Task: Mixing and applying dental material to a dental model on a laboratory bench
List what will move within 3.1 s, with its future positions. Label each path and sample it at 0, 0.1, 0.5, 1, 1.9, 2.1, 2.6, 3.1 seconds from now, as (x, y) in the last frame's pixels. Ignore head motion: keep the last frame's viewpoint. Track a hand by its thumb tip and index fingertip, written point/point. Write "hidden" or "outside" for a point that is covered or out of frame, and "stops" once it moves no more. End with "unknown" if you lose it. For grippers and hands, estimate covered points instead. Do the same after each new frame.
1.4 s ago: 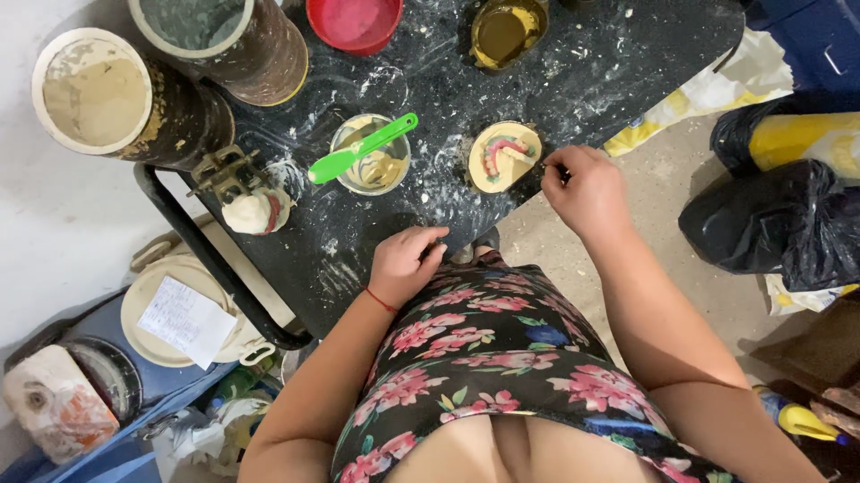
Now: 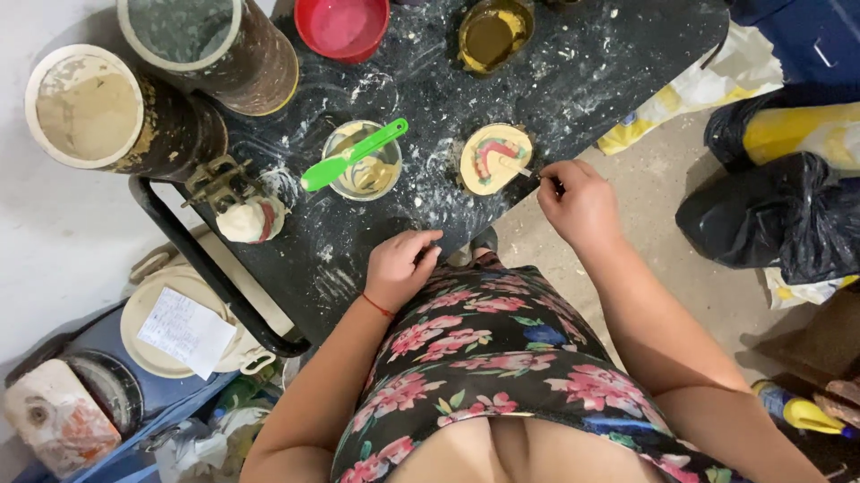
small metal dental spatula: (529, 173) (529, 173) (529, 172) (531, 176) (548, 180) (551, 176) (514, 182) hidden
left hand: (437, 250)/(441, 235) (437, 248)/(440, 234) (437, 249)/(440, 235) (437, 250)/(440, 235) (437, 249)/(441, 235) (437, 250)/(441, 235) (433, 256)/(436, 241) (380, 211)/(332, 124)
right hand: (546, 182)/(543, 176) (546, 181)/(543, 176) (545, 181)/(542, 175) (539, 181)/(538, 176) (565, 189)/(563, 181) (567, 186)/(563, 174) (526, 195)/(522, 179) (394, 158)/(399, 172)

